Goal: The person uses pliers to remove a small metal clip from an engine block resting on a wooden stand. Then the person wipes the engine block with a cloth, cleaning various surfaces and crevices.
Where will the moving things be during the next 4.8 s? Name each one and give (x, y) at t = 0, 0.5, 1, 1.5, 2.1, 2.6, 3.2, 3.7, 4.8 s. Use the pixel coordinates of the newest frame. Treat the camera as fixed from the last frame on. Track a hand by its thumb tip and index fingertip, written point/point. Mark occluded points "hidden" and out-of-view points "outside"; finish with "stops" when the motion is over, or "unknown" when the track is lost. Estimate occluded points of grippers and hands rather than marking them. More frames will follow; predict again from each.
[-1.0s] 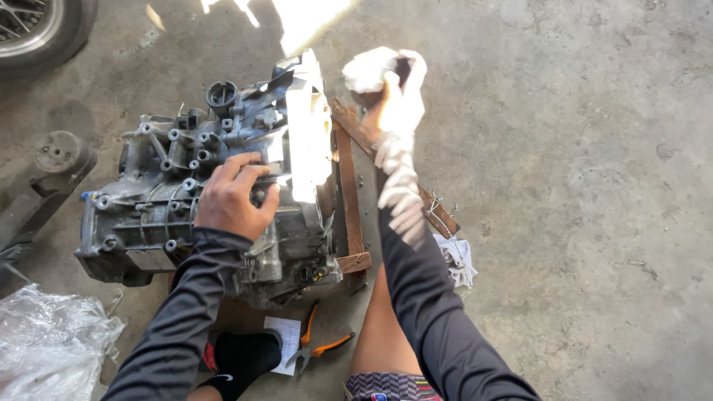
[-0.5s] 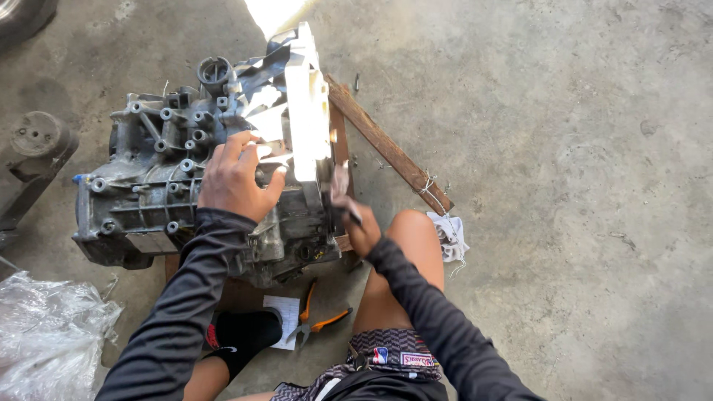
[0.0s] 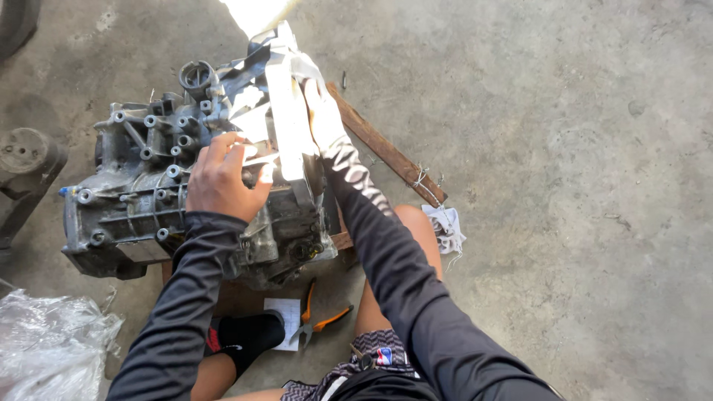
dark grey and white cloth: (309, 76) (349, 202) (326, 63) (307, 72) (352, 48) (307, 73) (369, 94) (315, 141) (333, 183)
right hand: (310, 79)/(300, 72) (376, 194)/(361, 206) (333, 67)/(324, 59) (309, 99)/(303, 84) (351, 77)/(349, 60) (309, 104)/(304, 85) (388, 100)/(365, 109) (330, 159)/(315, 149) (349, 190)/(325, 184)

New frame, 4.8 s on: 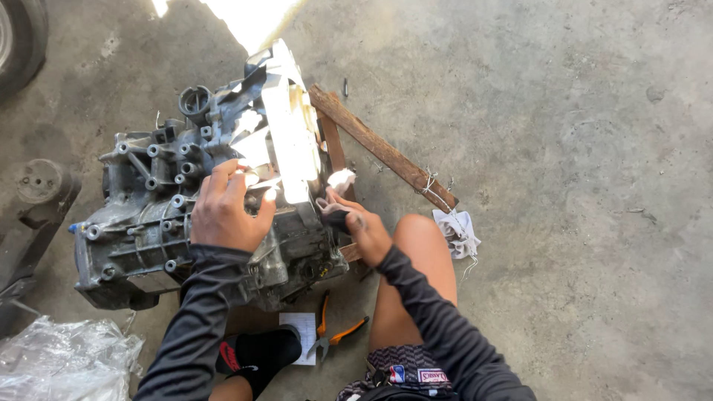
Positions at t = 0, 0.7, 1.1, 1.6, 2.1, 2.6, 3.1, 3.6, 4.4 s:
dark grey and white cloth: (338, 198) (324, 166) (321, 33) (321, 196) (345, 25) (273, 127) (298, 213) (124, 297) (132, 190)
left hand: (267, 197)/(246, 180) (265, 193)/(249, 178) (251, 187)/(239, 169) (228, 184)/(223, 171) (213, 187)/(210, 175) (230, 182)/(219, 167) (222, 225)/(268, 190) (143, 314)/(154, 283) (155, 217)/(137, 193)
right hand: (354, 205)/(330, 200) (336, 191)/(327, 180) (341, 65)/(325, 70) (332, 229)/(318, 217) (350, 110)/(341, 93) (279, 158)/(268, 153) (344, 193)/(305, 175) (363, 130)/(368, 108) (319, 80)/(336, 86)

